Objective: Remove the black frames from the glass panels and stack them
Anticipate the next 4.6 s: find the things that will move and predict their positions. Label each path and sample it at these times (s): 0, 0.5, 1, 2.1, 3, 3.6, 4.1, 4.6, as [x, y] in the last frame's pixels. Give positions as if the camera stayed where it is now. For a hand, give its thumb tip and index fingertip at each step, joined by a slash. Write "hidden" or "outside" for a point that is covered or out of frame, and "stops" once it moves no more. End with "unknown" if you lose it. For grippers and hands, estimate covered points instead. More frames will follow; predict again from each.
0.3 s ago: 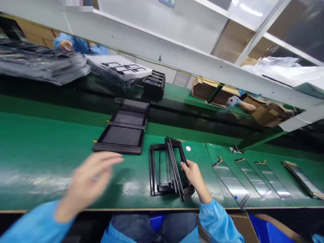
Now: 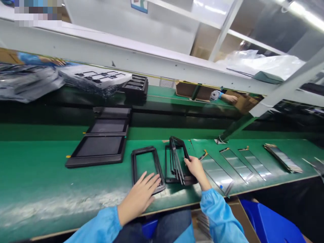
stack of black frames: [148, 170] [143, 164] [147, 165] stops
thin black frame: hidden [175, 168] [173, 166] [175, 185] [182, 207] [179, 207] [181, 204] [180, 211]
black-bordered glass panel: [217, 173] [217, 173] [217, 173] [225, 192] [185, 205] [182, 206] [181, 204] [180, 211]
left hand: [154, 197]/[164, 181] [154, 173]/[159, 165] [167, 147]/[165, 146] [163, 168]/[163, 158] [165, 182]/[165, 169] [164, 182]/[163, 168] [164, 180]/[163, 166] [165, 186]/[165, 174]
right hand: [182, 159]/[184, 158] [187, 161]/[186, 157] [185, 160]/[182, 155] [231, 194]/[237, 179] [193, 199]/[199, 179] [188, 198]/[194, 179] [187, 198]/[194, 178] [198, 188]/[197, 173]

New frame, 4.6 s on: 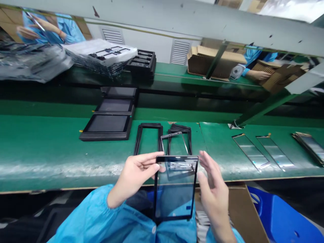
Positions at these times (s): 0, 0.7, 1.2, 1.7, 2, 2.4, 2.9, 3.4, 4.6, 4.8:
thin black frame: [175, 188] [176, 192] [172, 178] [174, 179] [171, 188] [171, 188] [174, 194] [178, 194] [165, 186] [142, 166]
black-bordered glass panel: [175, 188] [177, 192] [173, 178] [175, 179] [171, 188] [171, 188] [175, 194] [179, 194] [165, 186] [141, 166]
left hand: [162, 164]/[164, 153] [164, 174]/[169, 159] [157, 161]/[156, 151] [158, 160]/[155, 152] [169, 169]/[178, 159] [175, 174]/[183, 171] [170, 164]/[172, 164] [174, 179]/[179, 159] [186, 190]/[190, 173] [160, 184]/[173, 175]
right hand: [198, 170]/[199, 155] [192, 167]/[188, 166] [206, 164]/[197, 168] [209, 164]/[200, 168] [199, 174]/[196, 170] [192, 174]/[189, 169] [201, 163]/[190, 164] [185, 170]/[180, 173] [193, 167]/[191, 162] [185, 151]/[172, 146]

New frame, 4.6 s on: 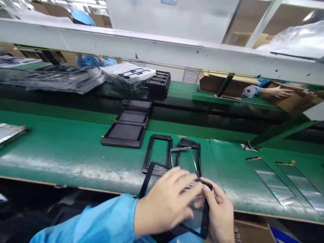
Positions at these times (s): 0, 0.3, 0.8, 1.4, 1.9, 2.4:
thin black frame: [174, 199] [156, 174] [125, 132] stops
black-bordered glass panel: [174, 199] [156, 174] [125, 132] stops
thin black frame: [184, 170] [184, 170] [184, 170] [186, 171] [191, 171] [189, 184]
black-bordered glass panel: [271, 180] [271, 180] [271, 180] [261, 183] [256, 203] [210, 204]
left hand: [194, 208]/[199, 190] [171, 194]/[184, 187] [109, 125]/[108, 125] [174, 149]/[170, 148] [175, 152]/[174, 151] [178, 169]/[182, 155]
right hand: [202, 185]/[200, 179] [195, 166]/[183, 160] [211, 178]/[204, 175] [249, 191]/[251, 190] [263, 222]/[260, 212] [216, 201]/[229, 185]

